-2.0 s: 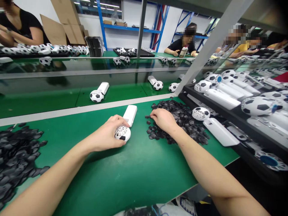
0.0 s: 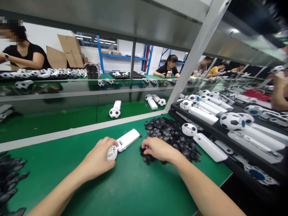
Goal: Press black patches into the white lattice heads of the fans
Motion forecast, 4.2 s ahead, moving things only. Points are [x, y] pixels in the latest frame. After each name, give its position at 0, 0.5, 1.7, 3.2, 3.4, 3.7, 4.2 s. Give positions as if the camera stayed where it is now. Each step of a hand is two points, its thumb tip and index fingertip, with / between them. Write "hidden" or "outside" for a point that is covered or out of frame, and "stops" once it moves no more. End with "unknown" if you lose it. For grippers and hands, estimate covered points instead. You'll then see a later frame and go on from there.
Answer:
white soccer-ball handheld fan: [122, 145] [122, 144] [129, 151] [87, 111] [92, 111] stops
white soccer-ball handheld fan: hidden hidden outside outside outside [11, 121] [72, 147]
left hand: [112, 159]/[118, 148] [112, 159]/[119, 148] [125, 169]/[127, 152] [94, 117]/[88, 109] [57, 108]/[53, 103] [22, 126]/[14, 123] [85, 164]/[87, 143]
right hand: [145, 151]/[143, 150] [142, 145]/[139, 145] [126, 163]/[123, 165] unknown

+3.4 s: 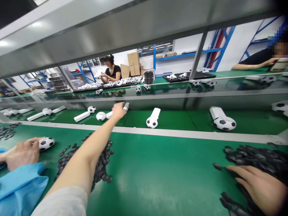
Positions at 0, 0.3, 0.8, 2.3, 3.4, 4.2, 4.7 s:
white soccer-ball handheld fan: [105, 115] [110, 115] [147, 151] [184, 181] [187, 184] [185, 174] [184, 173]
left hand: [129, 109]/[126, 105] [111, 118]/[108, 115] [148, 167]/[149, 147] [195, 193]/[191, 159] [185, 183]/[191, 162] [174, 174]/[195, 164] [175, 175]/[192, 162]

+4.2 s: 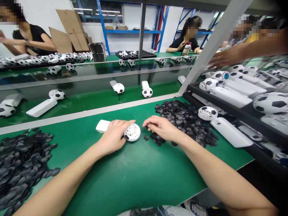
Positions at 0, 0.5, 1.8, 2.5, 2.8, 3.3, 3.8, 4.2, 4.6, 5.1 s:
white soccer-ball handheld fan: [121, 130] [120, 129] [119, 131] [124, 127] [129, 125] stops
left hand: [122, 136]/[136, 122] [123, 136]/[134, 122] [138, 137]/[133, 124] [136, 145]/[138, 127] [134, 145]/[140, 126] [128, 144]/[141, 128] [136, 145]/[140, 126] [137, 141]/[138, 127] [137, 141]/[139, 128] [131, 143]/[138, 131]
right hand: [149, 125]/[143, 127] [145, 130]/[141, 127] [138, 134]/[139, 134] [143, 140]/[144, 134] [145, 138]/[145, 137] [141, 134]/[136, 134] [141, 136]/[141, 137] [137, 138]/[139, 138] [135, 139]/[141, 135] [145, 97]/[147, 94]

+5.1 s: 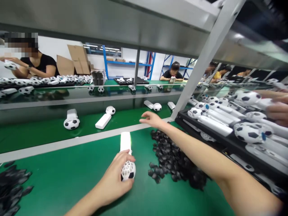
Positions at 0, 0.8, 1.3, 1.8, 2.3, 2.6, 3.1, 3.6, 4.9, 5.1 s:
white soccer-ball handheld fan: [127, 158] [132, 161] [132, 161] [133, 155] [135, 156] [137, 157] [137, 155] [137, 156] [115, 121] [115, 121]
white soccer-ball handheld fan: [153, 106] [119, 122] [83, 169] [83, 169] [83, 169] [83, 169] [83, 169] [83, 169] [112, 168] [114, 169]
left hand: [127, 182]/[135, 164] [137, 192]/[140, 170] [133, 184]/[135, 162] [129, 175]/[132, 156] [127, 176]/[134, 154] [123, 175]/[131, 152] [133, 170]/[132, 154] [131, 169]/[133, 155] [136, 168]/[125, 145] [134, 169]/[124, 151]
right hand: [141, 123]/[144, 120] [127, 128]/[126, 119] [140, 140]/[140, 140] [154, 167]/[154, 170] [145, 161]/[141, 161] [146, 163]/[144, 164] [135, 165]/[134, 166] [132, 166]/[136, 167] [152, 178]/[150, 181] [151, 169]/[149, 173]

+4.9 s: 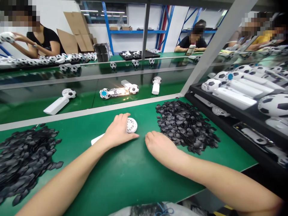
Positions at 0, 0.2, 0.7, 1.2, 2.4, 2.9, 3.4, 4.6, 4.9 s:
white soccer-ball handheld fan: [117, 131] [119, 132] [120, 135] [121, 134] [125, 137] [127, 136] [123, 137] [123, 129] [123, 128]
small black patch: hidden hidden [148, 154] [149, 148] [134, 140] [136, 139] [134, 141] hidden hidden
left hand: [138, 133]/[129, 116] [137, 134]/[128, 120] [132, 136]/[128, 120] [133, 137]/[130, 122] [141, 142]/[137, 124] [140, 141]/[136, 124] [129, 138]/[136, 124] [136, 142]/[139, 123] [142, 143]/[138, 123]
right hand: [153, 142]/[150, 144] [152, 135]/[150, 138] [150, 151]/[149, 148] [151, 157]/[148, 152] [138, 139]/[135, 131] [138, 140]/[135, 125] [160, 121]/[161, 120] [144, 134]/[141, 134] [139, 138]/[141, 139]

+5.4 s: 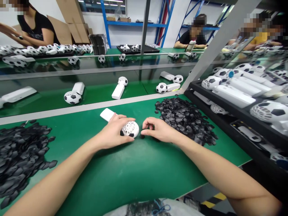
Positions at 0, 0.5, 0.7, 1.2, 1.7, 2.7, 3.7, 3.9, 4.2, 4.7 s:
white soccer-ball handheld fan: [121, 123] [126, 121] [127, 121] [129, 121] [129, 121] [138, 126] [140, 127] [140, 128] [134, 124] [109, 92]
white soccer-ball handheld fan: [14, 96] [14, 96] [14, 96] [14, 96] [14, 96] [14, 96] [14, 96] [14, 96] [14, 96] [70, 86]
left hand: [135, 139]/[135, 121] [130, 139]/[138, 125] [131, 139]/[139, 126] [137, 140]/[139, 122] [137, 137]/[139, 125] [132, 143]/[135, 126] [135, 142]/[136, 130] [135, 139]/[136, 130] [126, 131]/[128, 121] [85, 87]/[81, 82]
right hand: [140, 135]/[143, 131] [143, 132]/[139, 132] [144, 130]/[140, 130] [138, 133]/[139, 134] [136, 131]/[141, 131] [150, 118]/[148, 118] [132, 137]/[137, 136] [132, 136]/[138, 134] [137, 129]/[140, 126] [162, 116]/[161, 111]

